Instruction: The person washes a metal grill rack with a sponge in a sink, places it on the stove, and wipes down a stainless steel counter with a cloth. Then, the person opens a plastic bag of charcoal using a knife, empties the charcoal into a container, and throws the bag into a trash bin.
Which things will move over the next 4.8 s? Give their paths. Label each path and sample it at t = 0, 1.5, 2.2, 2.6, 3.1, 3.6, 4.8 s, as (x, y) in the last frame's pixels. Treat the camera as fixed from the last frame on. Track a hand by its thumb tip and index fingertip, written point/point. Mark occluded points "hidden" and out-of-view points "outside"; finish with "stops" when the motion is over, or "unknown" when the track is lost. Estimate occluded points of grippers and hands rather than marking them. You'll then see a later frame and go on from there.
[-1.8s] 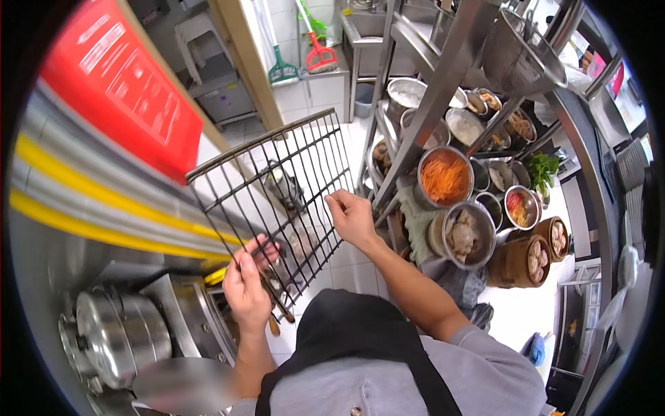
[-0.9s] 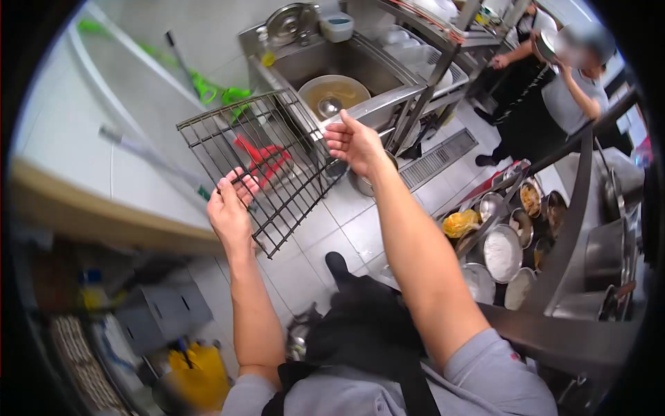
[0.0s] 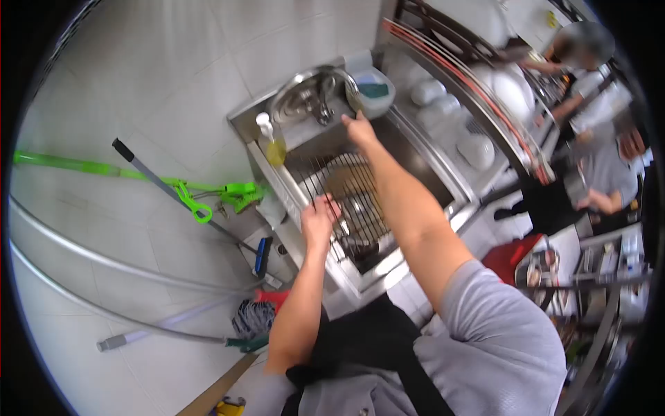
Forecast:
metal wire grill rack: (343, 198) (380, 158) (381, 157) (379, 161) (367, 163) (365, 169) (379, 157)
blue and green sponge: (373, 90) (368, 156) (358, 137) (353, 141) (373, 166) (367, 166) (369, 157)
left hand: (318, 197)/(330, 198) (354, 147)/(362, 150) (356, 144)/(361, 149) (355, 156)/(359, 154) (347, 161)/(352, 159) (346, 165)/(349, 163) (352, 139)/(361, 145)
right hand: (343, 115)/(362, 108) (367, 155)/(365, 141) (361, 135)/(362, 133) (359, 143)/(359, 140) (377, 166)/(375, 161) (369, 166)/(368, 161) (374, 157)/(373, 156)

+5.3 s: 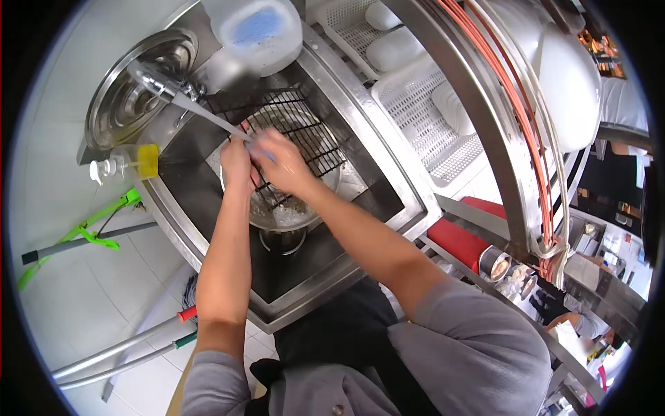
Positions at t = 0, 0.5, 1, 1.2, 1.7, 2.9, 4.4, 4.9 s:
metal wire grill rack: (279, 144) (277, 150) (264, 151) (263, 151) (262, 155) (268, 145) (275, 150) (278, 148)
blue and green sponge: (260, 147) (284, 114) (283, 125) (285, 114) (274, 102) (276, 157) (258, 97) (235, 110)
left hand: (237, 128)/(250, 131) (239, 143)/(247, 134) (230, 160)/(233, 148) (232, 155)/(233, 147) (232, 160)/(234, 157) (235, 133)/(242, 131) (238, 145)/(244, 136) (228, 146)/(255, 143)
right hand: (256, 152)/(254, 148) (282, 112)/(285, 111) (284, 127)/(285, 124) (281, 114)/(283, 110) (272, 107)/(273, 103) (270, 155)/(272, 152) (252, 105)/(252, 101) (228, 114)/(228, 111)

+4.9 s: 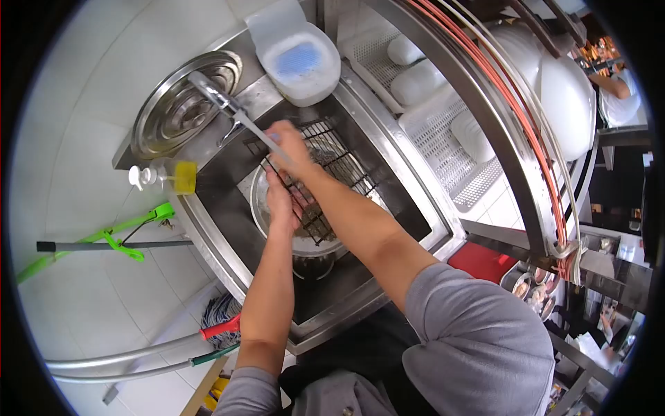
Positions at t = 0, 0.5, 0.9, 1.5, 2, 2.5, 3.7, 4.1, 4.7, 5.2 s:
metal wire grill rack: (315, 175) (307, 177) (321, 174) (284, 219) (288, 221) (194, 302) (181, 347) (244, 409) outside outside
blue and green sponge: (273, 137) (353, 170) (310, 188) (292, 57) (292, 57) (292, 57) (292, 57) (292, 57) (292, 57) hidden
left hand: (268, 170)/(292, 169) (257, 167)/(280, 164) (282, 154)/(292, 156) (239, 226)/(246, 205) (258, 208)/(260, 193) (174, 348)/(164, 319) (156, 358)/(157, 345) (191, 388)/(190, 377) outside outside
right hand: (269, 140)/(269, 137) (348, 172)/(348, 166) (303, 191)/(300, 186) (268, 183)/(269, 187) (236, 141)/(247, 158) (217, 120)/(217, 134) (285, 289)/(284, 258) (372, 359)/(378, 356) (330, 402)/(346, 393) outside

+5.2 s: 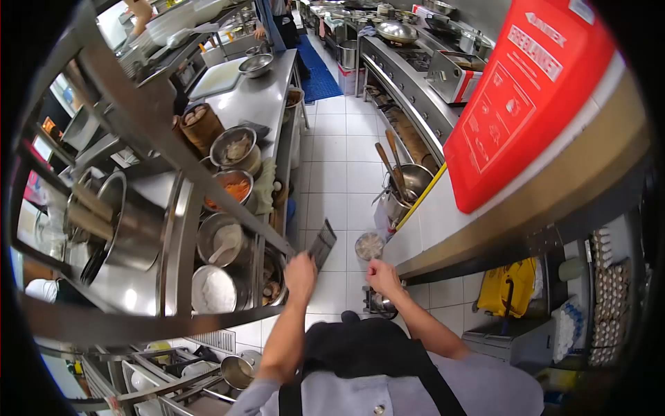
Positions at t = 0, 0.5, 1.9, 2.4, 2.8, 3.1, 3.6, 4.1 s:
metal wire grill rack: (321, 246) (336, 116) (418, 63) (422, 66) (422, 66) (422, 64) stops
left hand: (313, 258)/(307, 258) (327, 106)/(324, 109) (403, 50)/(403, 52) (409, 50)/(410, 51) (406, 50)/(404, 51) (402, 48)/(401, 50) (403, 35)/(407, 42) (389, 53)/(395, 61)
right hand: (367, 280)/(365, 264) (350, 185)/(355, 178) (392, 70)/(398, 74) (406, 60)/(411, 64) (403, 54)/(409, 58) (401, 51)/(406, 54) (399, 50)/(402, 51) (392, 64)/(399, 66)

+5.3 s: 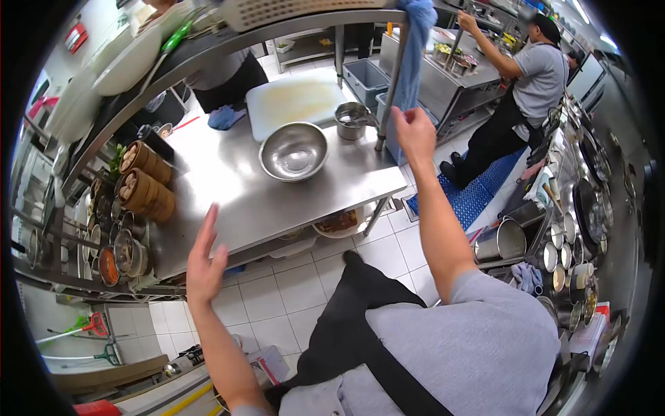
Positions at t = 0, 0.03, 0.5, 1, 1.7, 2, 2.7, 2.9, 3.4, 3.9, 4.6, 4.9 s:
long fluffy blue towel: (412, 62) (412, 62) (416, 75) (418, 70) (455, 64) (432, 108) (415, 74) stops
small blue wiping cloth: (226, 118) (226, 118) (226, 118) (226, 118) (226, 118) (226, 118) (222, 118) (228, 110) (191, 233) (192, 204) (242, 117) (192, 217)
left hand: (225, 247)/(215, 209) (241, 231)/(233, 189) (410, 120)/(414, 126) (474, 90)/(473, 88) (468, 103)/(458, 96) (379, 227)/(367, 204) (302, 365)/(306, 366) (314, 361)/(325, 364) (289, 351)/(296, 351) (313, 361)/(322, 361) (296, 344)/(304, 341) (316, 352)/(323, 349)
right hand: (397, 109)/(407, 116) (400, 107)/(412, 114) (445, 115)/(434, 113) (468, 72)/(458, 74) (468, 81)/(471, 78) (435, 127)/(451, 126) (207, 131)/(208, 116) (215, 124)/(212, 114) (181, 251)/(170, 242) (183, 212)/(175, 209) (220, 129)/(225, 126) (177, 237)/(170, 227)

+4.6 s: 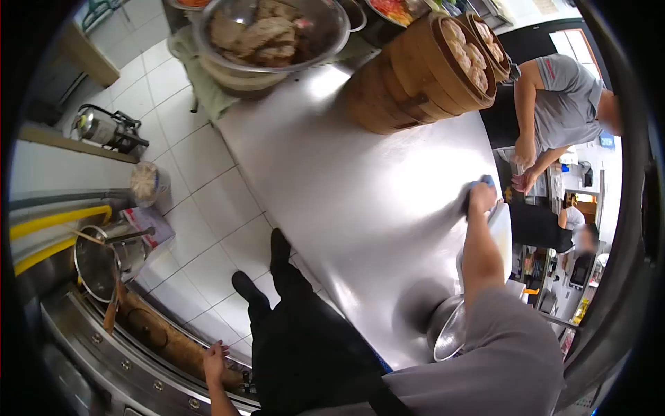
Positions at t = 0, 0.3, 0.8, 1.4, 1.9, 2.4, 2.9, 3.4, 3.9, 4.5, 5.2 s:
small blue wiping cloth: (479, 192) (355, 154) (222, 177) (372, 229) (413, 389) (382, 257) stops
left hand: (217, 344)/(222, 342) (219, 360)/(224, 361) (218, 379)/(226, 386) (204, 362)/(209, 362) (229, 355)/(234, 354) (211, 336)/(216, 339) (284, 347)/(289, 338) outside (481, 414)/(478, 409) outside/(464, 404) (480, 414)/(477, 407)
right hand: (479, 183)/(480, 188) (335, 174)/(355, 151) (229, 245)/(209, 244) (345, 292)/(351, 277) (409, 392)/(412, 390) (359, 376)/(375, 360) (474, 415)/(471, 414) (478, 403)/(485, 401) outside (475, 407)/(476, 403) (459, 415)/(473, 409)

